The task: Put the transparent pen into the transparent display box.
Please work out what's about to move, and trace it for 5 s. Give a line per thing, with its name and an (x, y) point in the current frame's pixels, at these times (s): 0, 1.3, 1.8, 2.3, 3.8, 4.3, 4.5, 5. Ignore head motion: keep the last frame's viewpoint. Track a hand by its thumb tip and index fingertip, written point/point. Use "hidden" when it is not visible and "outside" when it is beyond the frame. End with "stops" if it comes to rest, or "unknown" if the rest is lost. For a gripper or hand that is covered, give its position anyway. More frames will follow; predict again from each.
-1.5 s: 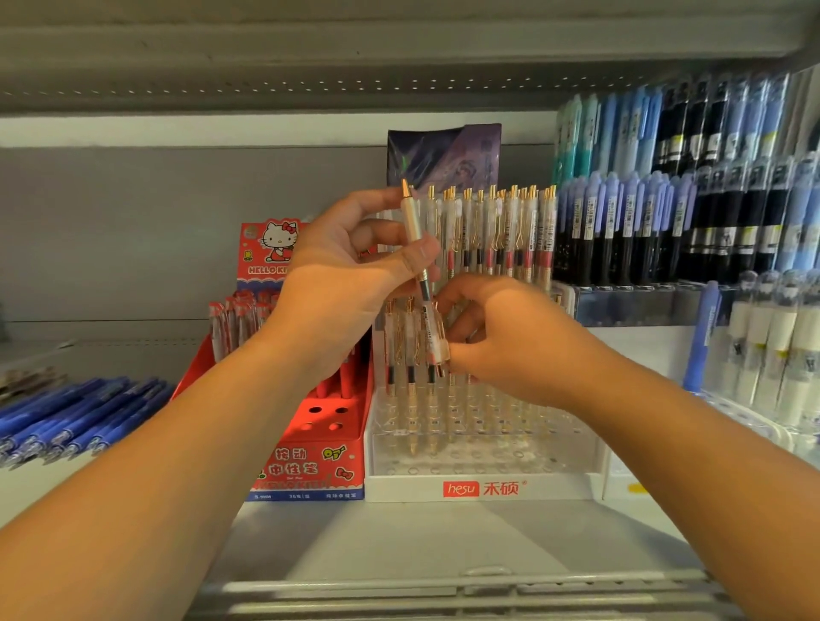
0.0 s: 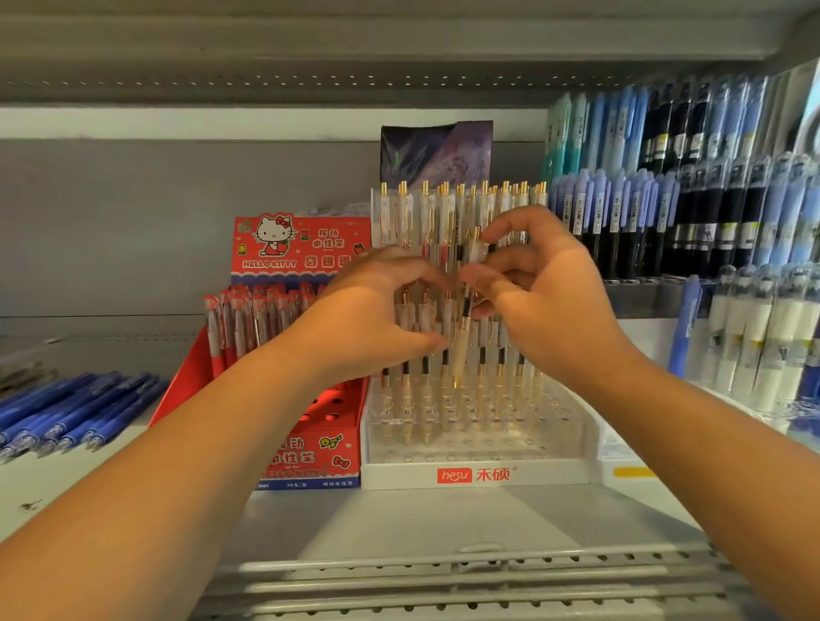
transparent pen with gold trim: (466, 307) (446, 364) hidden hidden hidden hidden hidden hidden
bunch of transparent pens with gold trim: (19, 380) (19, 380) (19, 380) (19, 380) outside outside outside outside
left hand: (451, 338)/(455, 287) (440, 343)/(444, 272) outside outside outside outside outside outside
right hand: (462, 267)/(482, 237) (447, 318)/(447, 296) (125, 448)/(136, 393) outside outside outside outside outside

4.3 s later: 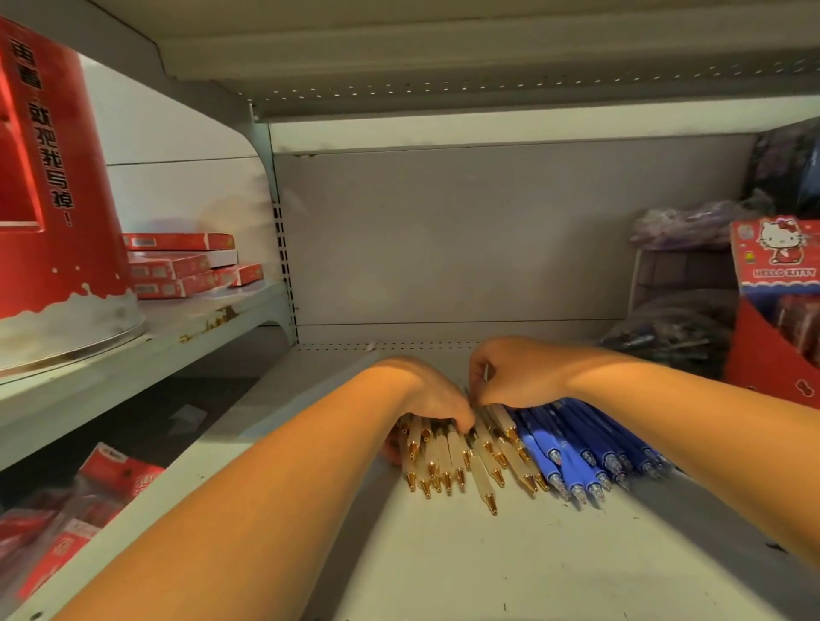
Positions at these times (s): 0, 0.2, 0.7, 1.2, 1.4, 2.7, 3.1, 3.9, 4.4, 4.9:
bunch of transparent pens with gold trim: (432, 442) (418, 441) (422, 447) (412, 440) (415, 398) hidden hidden outside outside outside
transparent pen with gold trim: (496, 412) (496, 411) (495, 395) (511, 378) (521, 366) hidden hidden outside outside outside
left hand: (459, 431)/(441, 435) (441, 427)/(436, 433) (447, 435)/(439, 439) (431, 451)/(427, 449) (441, 402)/(429, 394) unknown
right hand: (473, 399)/(476, 403) (473, 395)/(476, 391) (479, 383)/(474, 383) (505, 372)/(491, 371) (507, 363)/(505, 338) unknown

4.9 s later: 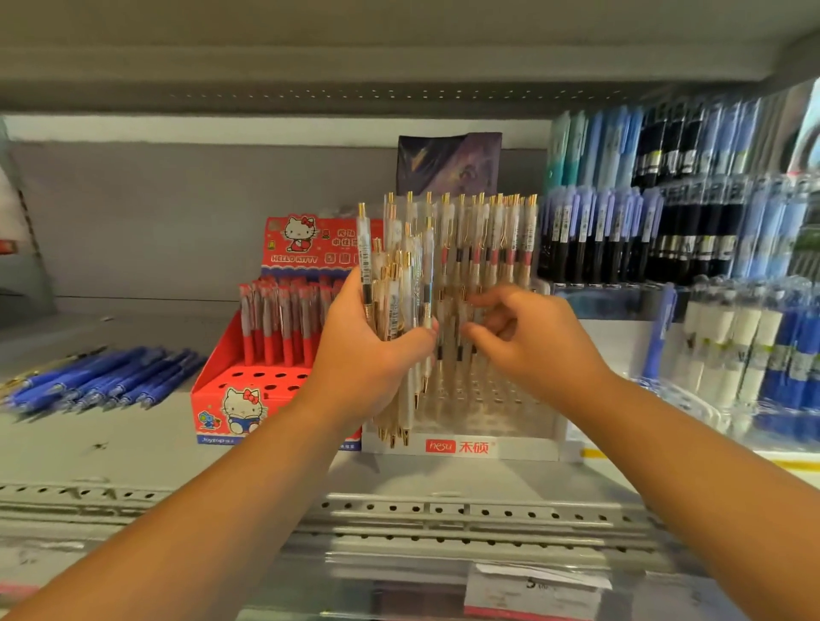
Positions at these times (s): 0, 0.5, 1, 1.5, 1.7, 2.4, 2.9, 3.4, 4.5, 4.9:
bunch of transparent pens with gold trim: (398, 320) (420, 333) (409, 333) (402, 327) (404, 331) (413, 336) (421, 348) (422, 350) (411, 336) (420, 342)
transparent pen with gold trim: hidden (449, 320) (493, 302) (498, 312) (496, 317) (474, 353) hidden hidden hidden hidden
transparent pen with gold trim: hidden hidden hidden hidden hidden hidden (438, 351) (438, 357) (494, 350) hidden
left hand: (436, 326)/(418, 268) (451, 352)/(449, 281) (439, 344)/(438, 284) (434, 341)/(430, 281) (433, 342)/(431, 282) (451, 350)/(442, 285) (477, 367)/(462, 294) (474, 372)/(464, 302) (444, 343)/(445, 288) (459, 354)/(465, 290)
right hand: (460, 321)/(462, 301) (451, 322)/(458, 281) (488, 294)/(500, 258) (481, 310)/(518, 231) (476, 315)/(511, 244) (470, 325)/(476, 275) (448, 337)/(461, 279) (449, 348)/(461, 307) (488, 335)/(501, 306) (460, 330)/(463, 301)

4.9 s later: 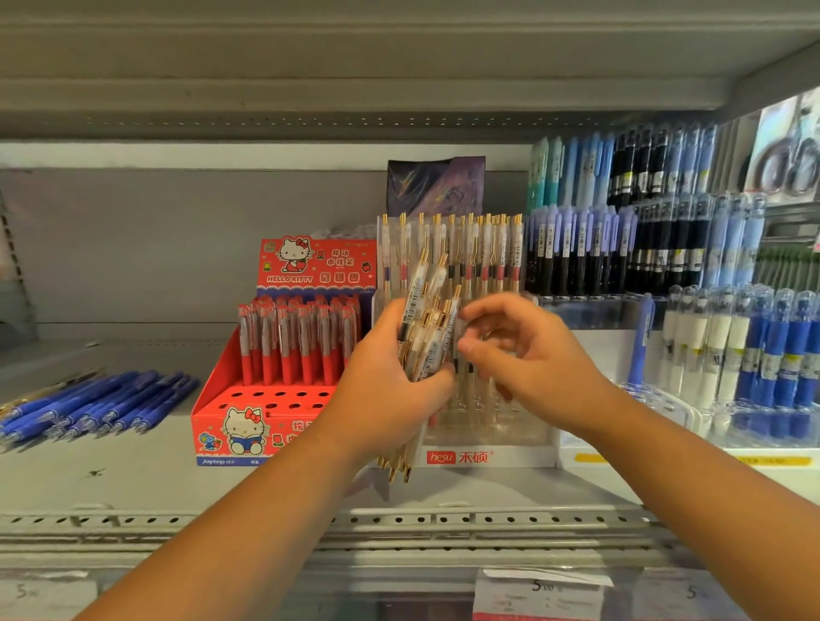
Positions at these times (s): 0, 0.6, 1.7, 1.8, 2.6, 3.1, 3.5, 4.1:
transparent pen with gold trim: (438, 352) (464, 348) (505, 359) stops
transparent pen with gold trim: hidden hidden hidden hidden (440, 372) (484, 354) (537, 319) (525, 358)
left hand: (457, 365)/(462, 304) (465, 358)/(459, 305) (451, 350)/(444, 305) (451, 350)/(443, 304) (473, 372)/(466, 320) (445, 347)/(442, 298) (448, 349)/(445, 299) (443, 345)/(437, 297)
right hand: (457, 343)/(459, 315) (482, 313)/(481, 299) (495, 330)/(506, 313) (495, 329)/(507, 313) (454, 364)/(449, 361) (516, 304)/(505, 289) (568, 278)/(551, 242) (541, 311)/(531, 296)

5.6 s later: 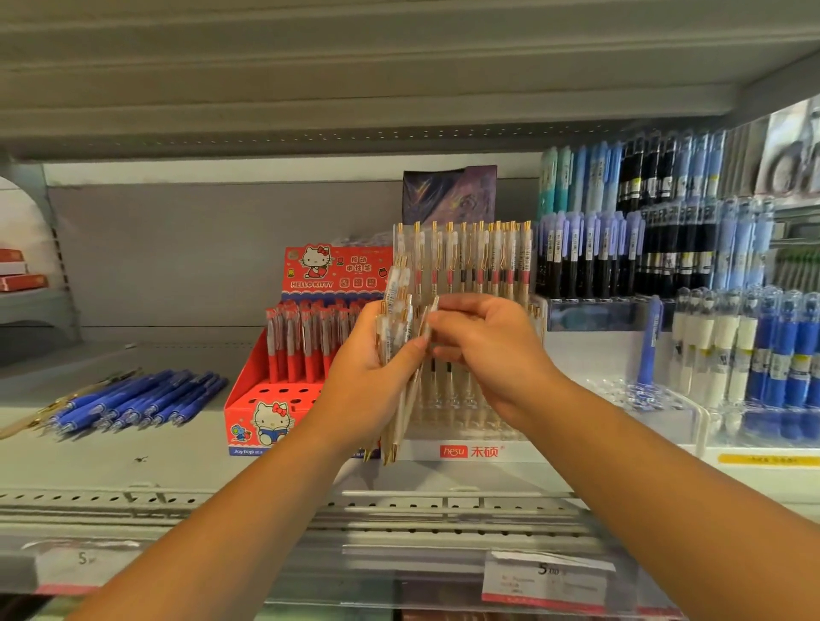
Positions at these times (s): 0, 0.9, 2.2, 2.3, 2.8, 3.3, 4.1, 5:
bunch of transparent pens with gold trim: (393, 343) (365, 334) (397, 363) (395, 361) (357, 341) (362, 347) (369, 349) (362, 344)
transparent pen with gold trim: (413, 378) (401, 366) hidden hidden hidden hidden hidden hidden
transparent pen with gold trim: hidden hidden (403, 390) (405, 393) (438, 344) (426, 356) (411, 372) hidden
left hand: (423, 336)/(423, 297) (393, 318)/(390, 295) (442, 370)/(431, 312) (437, 360)/(432, 317) (383, 322)/(378, 306) (390, 326)/(386, 312) (391, 347)/(395, 325) (388, 332)/(389, 327)
right hand: (428, 315)/(433, 301) (394, 318)/(397, 299) (414, 340)/(413, 315) (416, 337)/(419, 317) (453, 293)/(476, 276) (429, 305)/(443, 287) (416, 323)/(413, 297) (482, 285)/(494, 272)

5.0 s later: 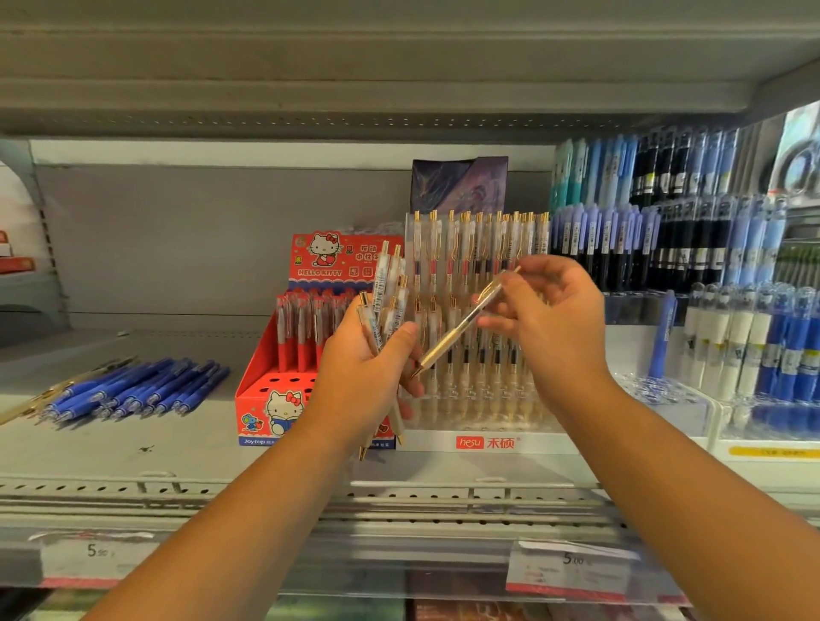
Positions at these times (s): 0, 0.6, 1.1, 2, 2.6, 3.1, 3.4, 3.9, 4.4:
bunch of transparent pens with gold trim: (383, 333) (389, 332) (393, 335) stops
transparent pen with gold trim: (466, 320) (469, 335) (449, 364) hidden hidden hidden hidden hidden hidden
transparent pen with gold trim: hidden hidden hidden (413, 348) (467, 319) (480, 337) (469, 364) hidden hidden
transparent pen with gold trim: hidden hidden hidden hidden (416, 316) (416, 322) (425, 330) (426, 329) (459, 334)
left hand: (409, 321)/(412, 316) (412, 319)/(414, 304) (419, 321)/(424, 309) (433, 340)/(438, 320) (416, 336)/(424, 328) (414, 333)/(424, 327) (427, 335)/(428, 339) (427, 335)/(432, 325) (423, 330)/(429, 341)
right hand: (505, 275)/(517, 262) (483, 284)/(489, 270) (446, 326)/(445, 293) (428, 324)/(433, 306) (499, 283)/(493, 273) (496, 294)/(496, 283) (473, 319)/(473, 314) (446, 295)/(454, 284) (480, 299)/(479, 287)

